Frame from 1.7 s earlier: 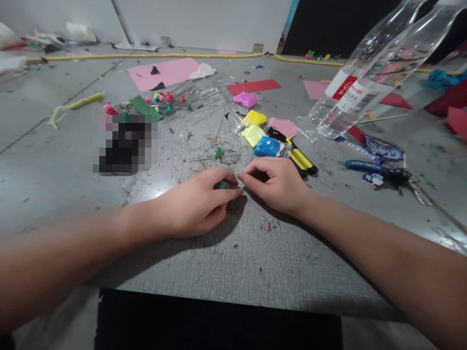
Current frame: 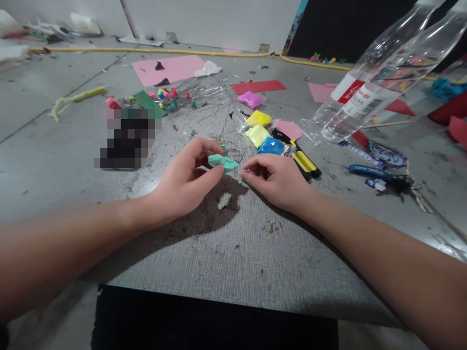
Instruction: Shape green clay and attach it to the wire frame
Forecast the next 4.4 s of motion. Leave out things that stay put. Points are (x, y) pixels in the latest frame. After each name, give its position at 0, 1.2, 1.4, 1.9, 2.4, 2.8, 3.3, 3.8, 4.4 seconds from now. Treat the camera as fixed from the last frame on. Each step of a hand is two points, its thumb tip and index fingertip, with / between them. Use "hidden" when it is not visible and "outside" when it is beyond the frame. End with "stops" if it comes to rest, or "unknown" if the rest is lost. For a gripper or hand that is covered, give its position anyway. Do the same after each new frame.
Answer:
green clay lump: (223, 163) (219, 167) (218, 166) (219, 167) (220, 170) (220, 170) (224, 175) (226, 183) (220, 178)
left hand: (222, 167)/(222, 158) (220, 176)/(223, 165) (220, 176)/(222, 165) (221, 175)/(227, 162) (220, 178)/(227, 168) (218, 179)/(228, 168) (220, 184)/(231, 173) (235, 191)/(241, 182) (232, 183)/(233, 175)
right hand: (239, 175)/(244, 175) (244, 180)/(250, 183) (243, 178)/(246, 184) (246, 175)/(243, 176) (240, 185)/(244, 190) (239, 182)/(244, 186) (245, 174)/(238, 174) (243, 185)/(243, 191) (255, 168)/(263, 182)

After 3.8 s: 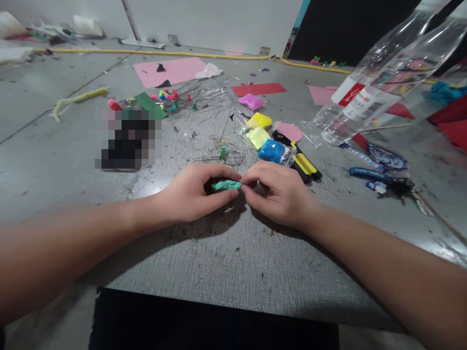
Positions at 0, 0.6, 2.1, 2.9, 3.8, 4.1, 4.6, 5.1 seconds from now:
left hand: (236, 193)/(242, 183) (233, 185)/(234, 177) (230, 188)/(235, 184) stops
right hand: (244, 187)/(244, 193) (256, 169)/(264, 184) (239, 186)/(245, 190) (236, 184)/(247, 185) (237, 188)/(245, 186) (244, 174)/(242, 179) (240, 182)/(245, 186) (236, 183)/(246, 187)

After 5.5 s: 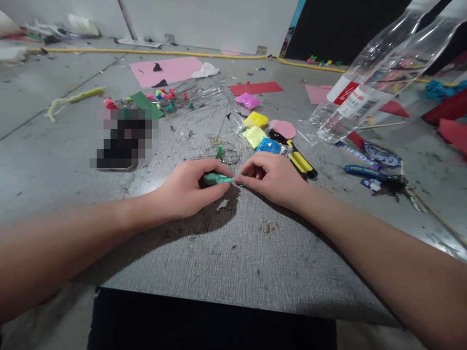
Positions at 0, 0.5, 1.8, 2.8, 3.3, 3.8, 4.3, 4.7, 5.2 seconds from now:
left hand: (226, 185)/(231, 183) (227, 185)/(232, 181) (226, 184)/(230, 182) (222, 183)/(228, 175) (145, 132)/(136, 138) (126, 137)/(97, 131) (124, 131)/(102, 129) (97, 102)/(85, 118) (105, 110)/(93, 122)
right hand: (232, 180)/(243, 179) (237, 173)/(244, 178) (235, 178)/(238, 181) (244, 192)/(232, 193) (233, 174)/(245, 180) (228, 190)/(240, 185) (226, 191)/(239, 185) stops

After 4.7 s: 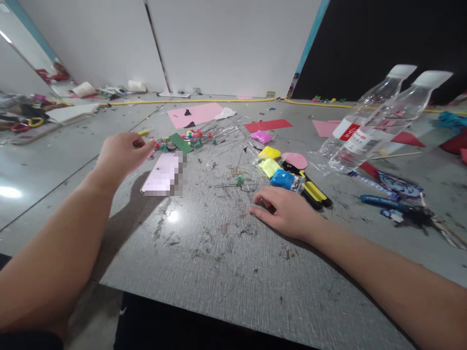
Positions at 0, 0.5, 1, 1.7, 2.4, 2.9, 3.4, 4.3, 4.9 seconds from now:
green clay lump: hidden hidden (174, 149) (248, 202) (243, 204) (242, 204) (235, 205) (236, 192) (234, 193)
left hand: (155, 144)/(146, 156) (159, 149)/(149, 157) (185, 156)/(185, 146) (256, 204)/(257, 209) (250, 207)/(252, 205) (256, 205)/(255, 193) (253, 199)/(242, 208) (248, 191)/(246, 196) (240, 194)/(241, 194)
right hand: (250, 210)/(258, 210) (250, 212)/(257, 210) (255, 204)/(260, 210) (265, 210)/(253, 201) (271, 196)/(271, 204) (264, 201)/(262, 201) (265, 205)/(262, 206) (261, 203)/(263, 205) (263, 201)/(262, 206)

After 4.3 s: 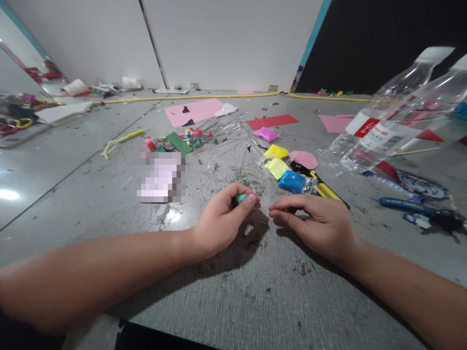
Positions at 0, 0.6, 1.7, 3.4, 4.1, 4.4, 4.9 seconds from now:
green clay lump: (243, 198) (241, 200) (251, 220) hidden hidden hidden (237, 206)
left hand: (257, 197)/(254, 203) (247, 201)/(249, 200) (267, 222)/(268, 228) (185, 154)/(184, 158) (253, 203)/(247, 212) (255, 202)/(245, 214) (254, 207)/(253, 212)
right hand: (273, 211)/(274, 213) (275, 209)/(273, 214) (282, 226)/(265, 222) (274, 208)/(276, 216) (276, 204)/(278, 206) (272, 204)/(277, 210) (274, 203)/(271, 203)

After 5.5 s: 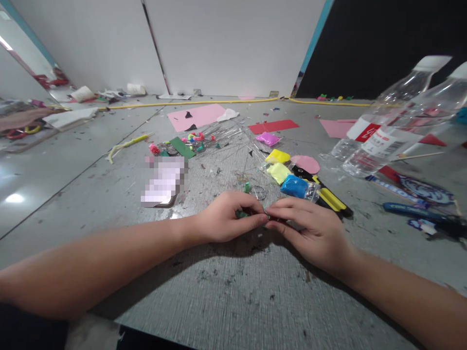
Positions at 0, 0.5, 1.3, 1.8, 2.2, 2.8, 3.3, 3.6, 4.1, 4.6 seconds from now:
green clay lump: (243, 214) (241, 208) (237, 198) (234, 210) (244, 199) (249, 203) (252, 207) stops
left hand: (267, 217)/(263, 225) (253, 204)/(249, 215) (244, 207)/(245, 207) (247, 198)/(239, 212) (248, 209)/(258, 201) (258, 208)/(262, 209) (262, 216)/(270, 207) (261, 215)/(269, 208) (259, 217)/(269, 207) (259, 214)/(266, 202)
right hand: (269, 221)/(262, 217) (280, 209)/(282, 213) (276, 213)/(281, 228) (276, 213)/(284, 231) (270, 219)/(282, 230) (273, 221)/(271, 222) (273, 215)/(278, 220) (273, 210)/(274, 209) (265, 217)/(268, 218) (269, 218)/(272, 225)

